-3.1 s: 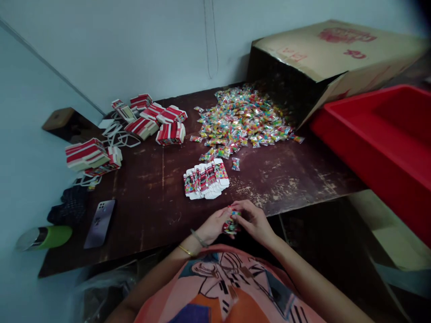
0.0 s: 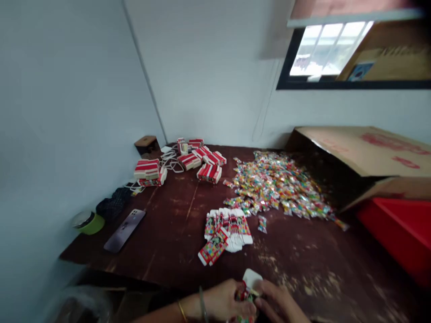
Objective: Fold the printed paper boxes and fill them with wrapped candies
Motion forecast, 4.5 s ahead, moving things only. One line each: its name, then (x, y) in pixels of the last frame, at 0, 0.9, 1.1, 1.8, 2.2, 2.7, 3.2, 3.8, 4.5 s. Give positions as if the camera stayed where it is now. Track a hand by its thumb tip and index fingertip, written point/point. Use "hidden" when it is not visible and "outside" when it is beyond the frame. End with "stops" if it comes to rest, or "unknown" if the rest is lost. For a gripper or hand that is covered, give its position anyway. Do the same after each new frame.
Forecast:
colorful printed paper box: (247, 294) outside (244, 322) (233, 312) (224, 271) (239, 284) (244, 286) (239, 278) outside
colorful printed paper box: (214, 247) (214, 247) (214, 247) (214, 247) (214, 247) (214, 247) (214, 247) (214, 247) (216, 236)
wrapped candy: (263, 224) (263, 224) (263, 224) (268, 219) (262, 291) hidden hidden hidden hidden
left hand: (259, 315)/(252, 313) (244, 307)/(257, 316) (240, 308)/(254, 299) (235, 317)/(238, 302) (232, 280)/(231, 273) (244, 272)/(249, 281) (246, 283)/(250, 285) (246, 290)/(247, 289) (218, 248)/(214, 236)
right hand: (260, 305)/(253, 291) (248, 295)/(247, 317) (246, 300)/(239, 300) (263, 237)/(260, 225) (264, 314)/(257, 295) (255, 275)/(249, 269) (247, 283)/(242, 278) (249, 276)/(244, 272) (308, 321)/(302, 312)

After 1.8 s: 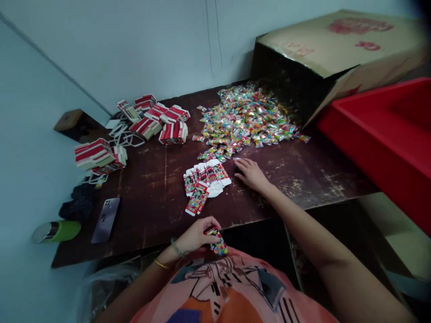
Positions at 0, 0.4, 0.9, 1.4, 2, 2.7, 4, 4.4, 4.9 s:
colorful printed paper box: (218, 243) (206, 219) (218, 223) (223, 222) (218, 219) (314, 256) hidden hidden hidden
colorful printed paper box: (197, 199) (197, 199) (197, 199) (197, 199) (197, 199) (196, 193) (221, 216) (219, 237) (222, 237)
wrapped candy: (238, 161) (240, 218) hidden hidden hidden hidden hidden hidden hidden
left hand: (219, 246)/(221, 234) (212, 223)/(213, 216) (220, 214)/(228, 217) (225, 220)/(230, 219) (225, 225)/(228, 222) (199, 202)/(193, 195) (210, 210)/(223, 207) (234, 237)/(232, 233) (238, 244)/(237, 234)
right hand: (236, 179)/(232, 169) (244, 232)/(237, 222) (229, 212)/(224, 210) (224, 221)/(220, 218) (225, 214)/(222, 213) (275, 222)/(272, 218) (233, 214)/(229, 216) (228, 222)/(221, 215) (223, 236)/(226, 239)

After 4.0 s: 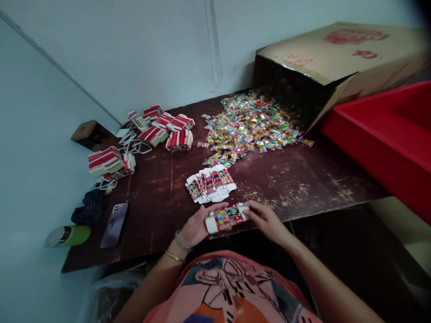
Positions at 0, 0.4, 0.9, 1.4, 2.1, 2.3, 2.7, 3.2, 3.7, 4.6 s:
colorful printed paper box: (227, 218) (226, 239) (227, 240) (233, 241) (231, 250) (230, 248) (226, 244) (211, 226) (220, 219) (214, 219)
wrapped candy: (308, 143) (308, 143) (308, 143) (308, 143) (308, 143) (308, 143) (308, 143) (303, 137) (294, 151) hidden
left hand: (217, 211)/(229, 209) (241, 239)/(238, 236) (245, 247)/(244, 237) (232, 237)/(228, 223) (234, 236)/(237, 223) (232, 244)/(236, 223) (227, 240)/(230, 218) (211, 231)/(215, 221) (223, 215)/(225, 212) (225, 228)/(226, 218)
right hand: (239, 216)/(236, 218) (235, 224)/(228, 217) (230, 238)/(233, 242) (241, 229)/(240, 225) (232, 232)/(233, 242) (232, 235)/(227, 235) (250, 195)/(245, 190) (299, 148)/(301, 142) (289, 158)/(290, 152) (223, 216)/(221, 213)

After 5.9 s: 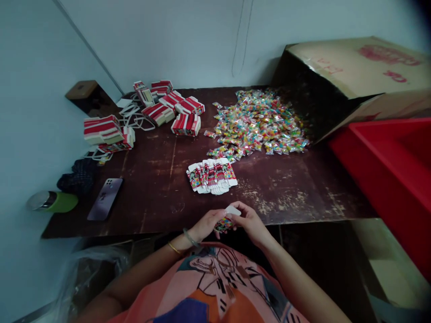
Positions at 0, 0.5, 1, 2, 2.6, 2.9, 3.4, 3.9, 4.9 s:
colorful printed paper box: (226, 222) (224, 217) (276, 246) hidden hidden hidden hidden hidden hidden
colorful printed paper box: hidden hidden hidden (223, 219) (231, 230) (233, 241) (231, 240) (226, 236) (211, 216)
left hand: (227, 212)/(235, 220) (226, 214)/(234, 211) (232, 224)/(237, 215) (236, 223)/(235, 220) (229, 222)/(226, 211) (230, 231)/(232, 229) (232, 235)/(239, 225) (231, 234)/(230, 210) (216, 214)/(217, 208)
right hand: (228, 215)/(228, 212) (230, 211)/(224, 205) (262, 226)/(257, 229) (227, 210)/(227, 207) (238, 220)/(239, 218) (237, 232)/(235, 228) (231, 229)/(225, 227) (232, 229)/(226, 223) (263, 164)/(265, 156)

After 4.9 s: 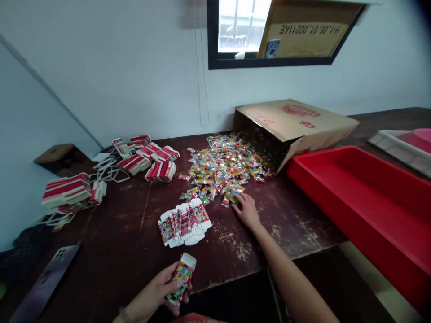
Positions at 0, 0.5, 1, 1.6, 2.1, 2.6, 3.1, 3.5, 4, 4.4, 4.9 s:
colorful printed paper box: (181, 280) (200, 272) (199, 276) (196, 283) (198, 278) (196, 275) (278, 318) hidden hidden hidden hidden
stack of flat printed boxes: (185, 223) (185, 223) (185, 223) (185, 223) (185, 223) (185, 223) (185, 223) (185, 223) (180, 223) (190, 235) (186, 238)
wrapped candy: hidden (236, 219) (217, 281) hidden hidden hidden hidden hidden hidden hidden hidden
left hand: (185, 277)/(189, 266) (203, 277)/(206, 263) (196, 261)/(208, 267) (198, 272)/(208, 273) (202, 276)/(209, 274) (201, 284)/(210, 273) (202, 282)/(210, 270) (194, 271)/(200, 266) (185, 251)/(189, 240) (191, 263)/(194, 244) (200, 276)/(204, 266)
right hand: (236, 203)/(236, 194) (236, 227)/(236, 216) (221, 284)/(216, 276) (205, 271)/(200, 270) (203, 278)/(198, 272) (202, 269)/(199, 265) (258, 292)/(256, 296) (209, 231)/(204, 224) (190, 226)/(191, 211) (220, 248)/(218, 235) (200, 275)/(192, 261)

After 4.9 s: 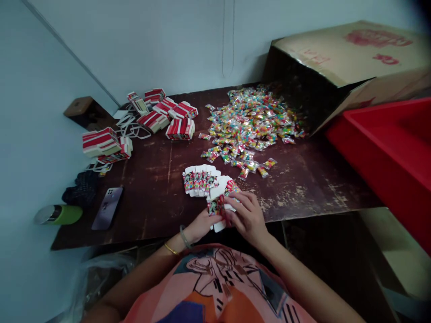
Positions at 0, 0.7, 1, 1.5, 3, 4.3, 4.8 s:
colorful printed paper box: (216, 208) (221, 228) (224, 234) (224, 244) (210, 246) (232, 222) (226, 218)
wrapped candy: (269, 164) (269, 164) (269, 164) (269, 164) (269, 164) (237, 210) hidden
left hand: (225, 218)/(227, 212) (235, 234)/(230, 231) (228, 232)/(225, 220) (219, 231)/(229, 228) (213, 243)/(217, 229) (234, 235)/(237, 214) (224, 210)/(233, 215)
right hand: (225, 217)/(219, 206) (229, 225)/(228, 231) (234, 229)/(235, 233) (229, 234)/(226, 224) (263, 185)/(264, 174) (241, 208)/(241, 209) (238, 213)/(233, 205)

